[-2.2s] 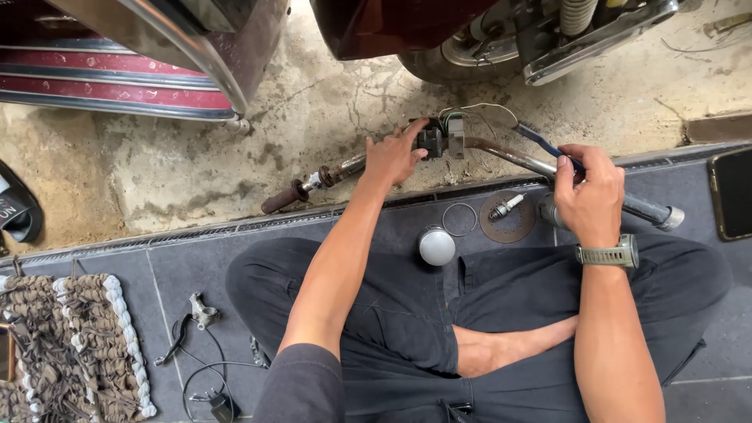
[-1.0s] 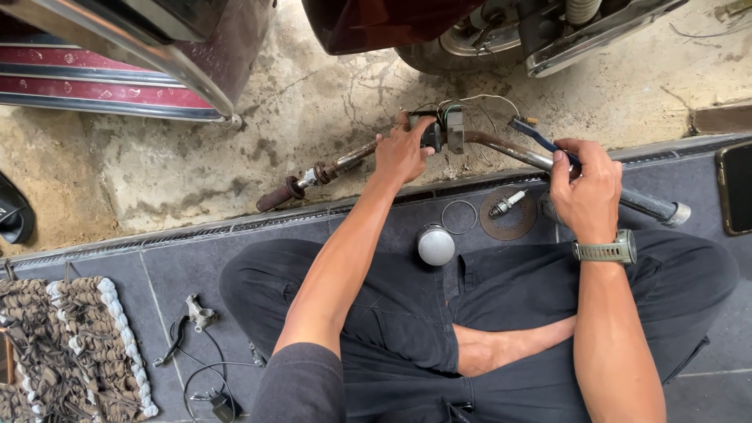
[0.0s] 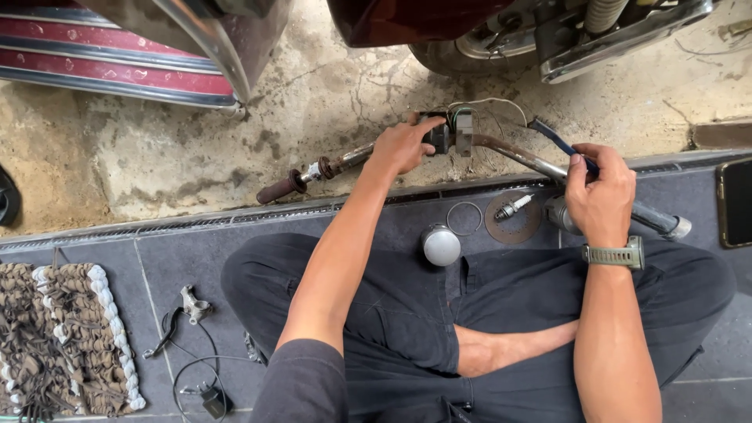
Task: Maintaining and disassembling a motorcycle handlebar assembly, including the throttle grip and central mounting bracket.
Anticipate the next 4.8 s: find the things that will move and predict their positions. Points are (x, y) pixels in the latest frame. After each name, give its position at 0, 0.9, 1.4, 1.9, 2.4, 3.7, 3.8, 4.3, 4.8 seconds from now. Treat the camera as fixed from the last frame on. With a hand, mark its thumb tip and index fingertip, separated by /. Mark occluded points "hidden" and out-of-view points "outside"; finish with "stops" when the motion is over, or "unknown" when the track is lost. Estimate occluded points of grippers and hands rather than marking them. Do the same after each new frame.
left hand: (412, 152)/(443, 120) (437, 134)/(434, 123) (444, 153)/(431, 119) (437, 150)/(433, 119) (431, 127)/(431, 125) (449, 161)/(448, 118) (443, 155)/(448, 122) stops

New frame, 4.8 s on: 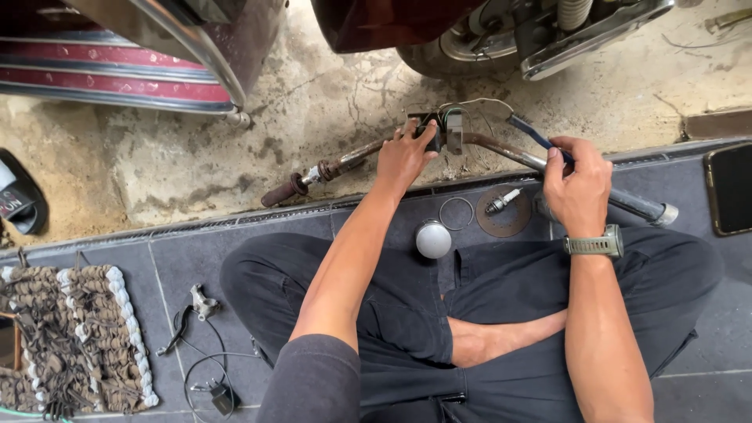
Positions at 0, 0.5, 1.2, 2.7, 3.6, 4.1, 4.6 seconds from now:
blue-handled wire brush: (541, 140) (563, 134) (582, 131) stops
left hand: (434, 155)/(434, 122) (435, 119)/(431, 124) (438, 117)/(430, 128) (432, 119)/(437, 125) (442, 142)/(441, 122) (433, 115)/(431, 124) (442, 141)/(438, 121)
right hand: (555, 151)/(553, 142) (580, 147)/(578, 137) (563, 150)/(582, 143) stops

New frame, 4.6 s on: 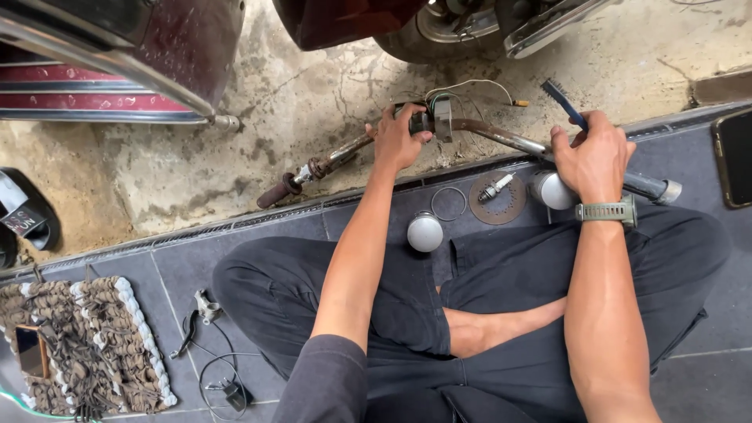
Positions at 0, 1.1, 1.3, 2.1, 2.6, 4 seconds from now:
left hand: (431, 133)/(425, 112) (431, 137)/(429, 109) (430, 138)/(427, 112) (421, 105)/(418, 112) (413, 115)/(411, 113) (417, 127)/(410, 110)

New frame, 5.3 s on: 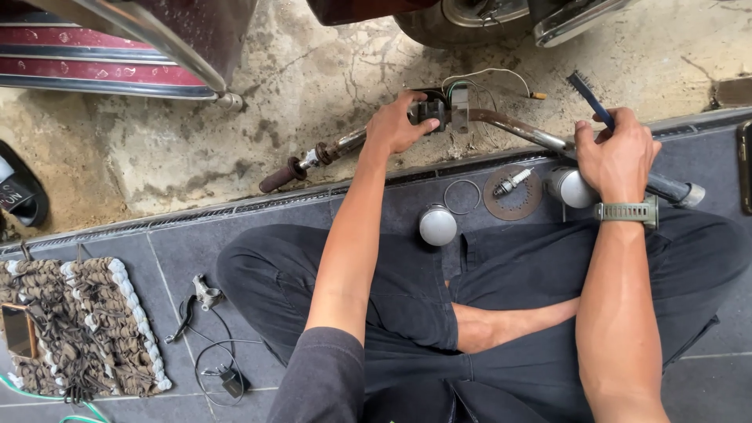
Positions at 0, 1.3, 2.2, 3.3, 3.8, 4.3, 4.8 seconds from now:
blue-handled wire brush: (596, 105) (468, 120) (453, 133) (462, 134) (468, 144) (453, 139) (460, 117)
rusty motorcycle handlebar assembly: (458, 114) (446, 116) (464, 107) (454, 108) (454, 108) (451, 108) (442, 118)
left hand: (438, 120)/(423, 97) (404, 136)/(381, 95) (405, 126)/(404, 136) (403, 127)/(403, 139) (409, 129)/(409, 138) (409, 126)/(409, 136) (403, 119)/(401, 133)
right hand: (582, 123)/(599, 123) (480, 123)/(488, 118) (452, 131)/(458, 130) (468, 134)/(474, 128) (467, 148)/(479, 140) (457, 138)/(470, 137) (472, 121)/(478, 118)

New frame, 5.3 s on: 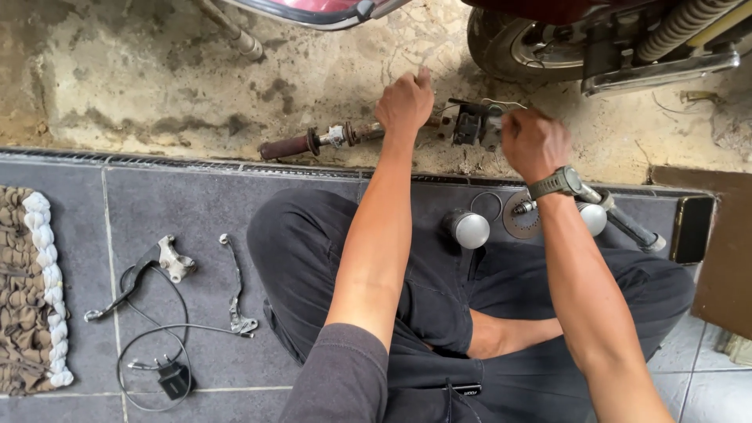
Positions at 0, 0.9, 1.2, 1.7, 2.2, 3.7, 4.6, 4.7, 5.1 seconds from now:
blue-handled wire brush: (505, 118) (487, 120) (478, 119) (479, 117) (488, 131) (510, 118) (479, 116) (479, 118) (477, 127)
rusty motorcycle handlebar assembly: (483, 126) (479, 122) (475, 118) (470, 117) (467, 118) (480, 119) stops
left hand: (426, 68)/(422, 97) (425, 88)/(424, 92) (420, 116)/(419, 129) (413, 116)/(417, 121) stops
right hand: (508, 113)/(509, 128) (497, 129)/(489, 119) (487, 132)/(479, 122) (481, 122)/(481, 139) (479, 112)/(489, 131) (516, 119)/(507, 119) (480, 119)/(472, 117) (477, 124)/(468, 123) (480, 134)/(470, 134)

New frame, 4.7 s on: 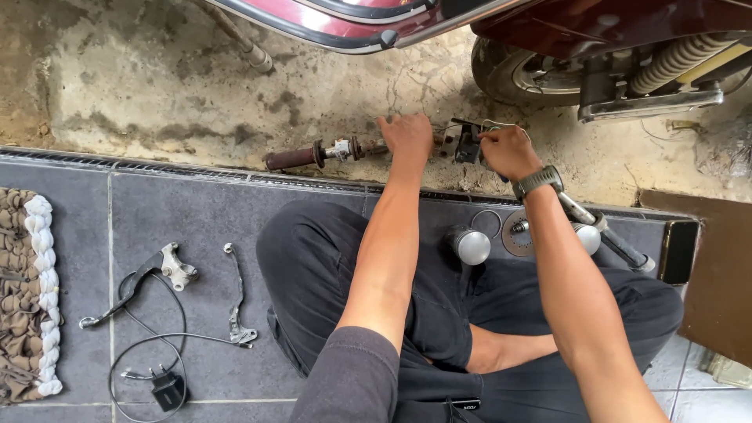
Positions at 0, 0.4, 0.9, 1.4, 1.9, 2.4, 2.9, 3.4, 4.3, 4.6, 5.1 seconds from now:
blue-handled wire brush: (483, 142) (482, 151) (481, 143) (481, 152) (503, 152) (477, 150) (504, 148) (491, 154) (655, 212) (638, 229) (632, 219)
rusty motorcycle handlebar assembly: (476, 143) (480, 142) (477, 144) (480, 142) (483, 141) (477, 142) (480, 141) (480, 141) (484, 148) (493, 150) (491, 145)
left hand: (415, 136)/(419, 146) (419, 136)/(420, 147) (420, 131)/(419, 145) (419, 136)/(420, 147) (421, 135)/(420, 141) (420, 135)/(421, 141) (419, 135)/(418, 144) (419, 137)/(418, 148) (404, 135)/(385, 139) (385, 151)/(386, 164) (386, 147)/(387, 161)
right hand: (481, 148)/(472, 147) (485, 159)/(474, 158) (486, 145)/(476, 140) (490, 160)/(482, 153) (510, 160)/(503, 153) (488, 149)/(476, 149) (507, 147)/(494, 148) (493, 155)/(477, 153) (660, 223)/(657, 215) (634, 241)/(636, 226) (616, 237)/(625, 224)

